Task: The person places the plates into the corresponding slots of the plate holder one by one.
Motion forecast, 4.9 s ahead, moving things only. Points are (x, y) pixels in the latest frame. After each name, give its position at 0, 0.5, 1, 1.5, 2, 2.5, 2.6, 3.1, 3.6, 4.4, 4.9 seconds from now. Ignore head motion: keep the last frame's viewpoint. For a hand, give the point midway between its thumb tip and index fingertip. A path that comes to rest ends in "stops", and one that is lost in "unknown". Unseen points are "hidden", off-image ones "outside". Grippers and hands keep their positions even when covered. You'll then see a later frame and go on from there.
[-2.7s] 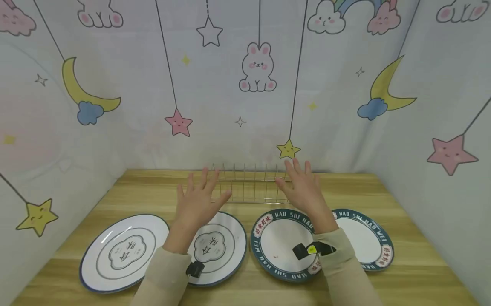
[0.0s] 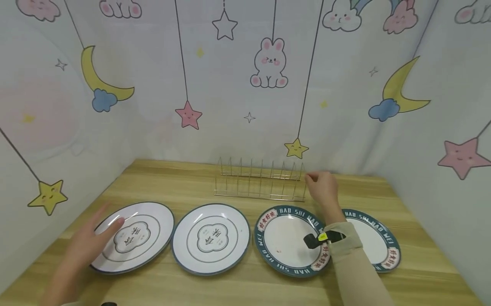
white plate with thin blue rim: (131, 237) (131, 237) (131, 238) (130, 238) (132, 236) (131, 225) (131, 222) (135, 208) (146, 197) (171, 178) (178, 167)
left hand: (113, 208) (108, 217) (105, 223) (100, 222) (100, 223) unknown

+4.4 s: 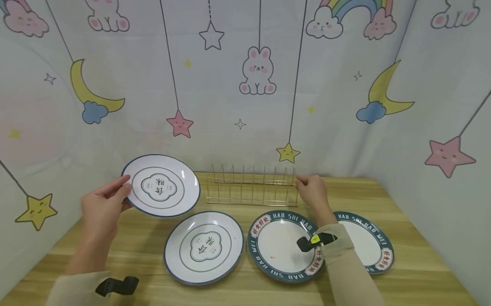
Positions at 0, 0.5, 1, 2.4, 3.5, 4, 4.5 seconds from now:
white plate with thin blue rim: (160, 185) (166, 174) (175, 170) (194, 163) (203, 163) (210, 168) (212, 171)
left hand: (128, 179) (137, 170) (149, 166) (176, 157) (192, 155) (201, 160) (205, 165)

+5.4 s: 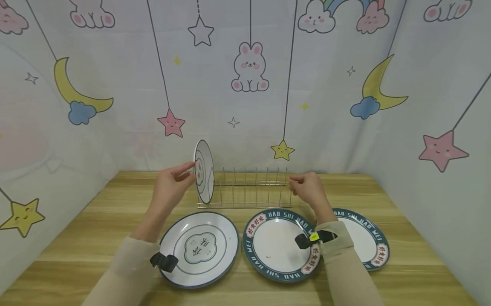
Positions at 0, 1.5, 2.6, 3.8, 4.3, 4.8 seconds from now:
left hand: (192, 169) (172, 207) (173, 226) (176, 233) stops

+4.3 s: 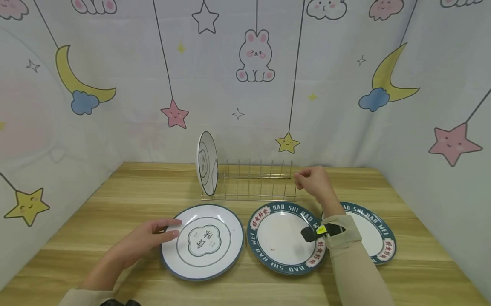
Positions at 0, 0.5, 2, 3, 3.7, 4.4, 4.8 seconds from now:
white plate with thin blue rim: (203, 241) (202, 242) (192, 227) (191, 195) (190, 172) (189, 162) (194, 159)
left hand: (178, 226) (177, 226) (162, 205) (151, 185) (153, 169) (155, 160) (162, 156)

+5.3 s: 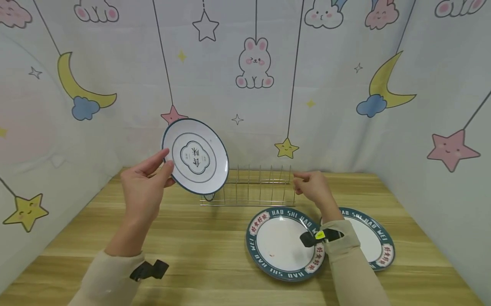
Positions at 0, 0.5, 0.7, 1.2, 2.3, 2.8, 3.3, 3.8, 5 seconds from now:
white plate with thin blue rim: (195, 157) (198, 157) (199, 157) (200, 156) (201, 158) (206, 162) (211, 165) (214, 172) (217, 169)
left hand: (168, 155) (175, 153) (174, 151) (173, 147) (178, 143) (187, 147) (196, 154) (203, 161) (208, 165)

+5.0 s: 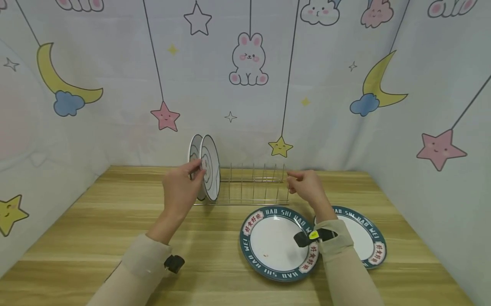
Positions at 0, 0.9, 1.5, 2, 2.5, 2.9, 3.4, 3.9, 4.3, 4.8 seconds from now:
left hand: (201, 165) (205, 178) (215, 190) (224, 197) (232, 205) (236, 210) (238, 215) (244, 223) (249, 228) (249, 231)

